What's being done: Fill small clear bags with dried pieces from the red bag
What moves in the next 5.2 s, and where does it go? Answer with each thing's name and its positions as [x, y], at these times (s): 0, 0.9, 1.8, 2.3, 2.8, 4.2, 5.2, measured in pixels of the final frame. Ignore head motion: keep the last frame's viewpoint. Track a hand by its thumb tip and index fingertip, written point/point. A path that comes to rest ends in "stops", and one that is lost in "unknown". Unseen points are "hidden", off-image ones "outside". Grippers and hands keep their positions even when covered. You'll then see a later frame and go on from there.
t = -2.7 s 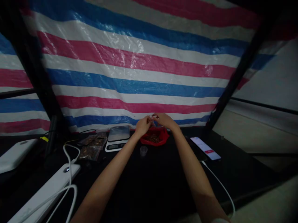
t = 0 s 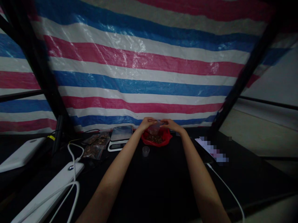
small clear zip bag: [155, 127] [156, 127] [159, 116] [159, 118] [160, 116] [157, 120] [181, 133]
left hand: [158, 123]/[157, 122] [156, 121]/[156, 122] [156, 121]/[155, 122] [155, 123]/[153, 124] [154, 121]/[153, 122] [155, 123]/[153, 121] [108, 121]/[106, 125]
right hand: [160, 127]/[158, 123] [161, 123]/[160, 124] [161, 122]/[160, 122] [162, 123]/[161, 124] [161, 121]/[161, 121] [157, 123]/[157, 123] [185, 135]/[185, 133]

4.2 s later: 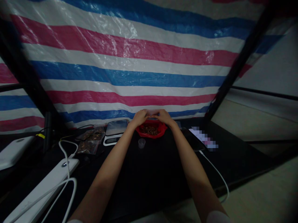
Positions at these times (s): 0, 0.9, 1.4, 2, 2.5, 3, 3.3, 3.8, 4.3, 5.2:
small clear zip bag: [153, 113] [176, 124] hidden hidden hidden [176, 124] stops
small clear zip bag: [96, 134] [96, 134] [95, 133] [97, 119] [133, 108] [148, 108] [147, 107] [145, 109] [147, 112] [151, 115]
left hand: [150, 116]/[148, 113] [101, 115]/[100, 120] [96, 136]/[92, 132] [97, 119]/[97, 118] [128, 106]/[127, 106] [146, 108]/[146, 106] [151, 110]/[149, 111] [147, 109]/[146, 111] [149, 112]/[148, 115] [148, 111]/[147, 117]
right hand: [152, 115]/[153, 116] [180, 126]/[180, 123] unknown

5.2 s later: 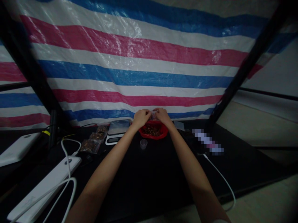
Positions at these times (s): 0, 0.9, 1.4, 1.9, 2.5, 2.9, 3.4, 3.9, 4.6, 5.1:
small clear zip bag: [154, 115] [150, 115] [153, 122] [153, 120] [152, 115] [151, 123] [150, 137] [154, 137] [151, 132] [169, 128]
left hand: [151, 112]/[150, 117] [149, 115]/[147, 112] [151, 117]/[151, 118] [149, 116]/[149, 115] [149, 120]/[149, 120] [148, 130]/[147, 132] [144, 138]/[144, 141] [148, 139]/[149, 139] [148, 134]/[146, 141] [114, 120]/[117, 117]
right hand: [156, 113]/[152, 111] [156, 120]/[152, 113] [155, 117]/[154, 117] [156, 115]/[156, 116] [155, 119]/[155, 119] [155, 130]/[154, 131] [153, 138]/[153, 138] [151, 138]/[151, 139] [152, 134]/[153, 137] unknown

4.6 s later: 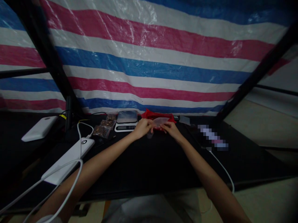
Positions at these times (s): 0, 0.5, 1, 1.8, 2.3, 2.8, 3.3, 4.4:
small clear zip bag: [160, 123] [176, 121] [187, 120] hidden hidden [191, 118] stops
small clear zip bag: [110, 120] [110, 119] [109, 118] [125, 97] [160, 101] [165, 103] [158, 107] [165, 110]
left hand: [155, 125]/[153, 131] [124, 109]/[126, 107] [113, 120]/[113, 115] [121, 95]/[122, 97] [148, 96]/[149, 97] [164, 100]/[164, 103] [159, 102]/[158, 106] [163, 104]/[159, 108]

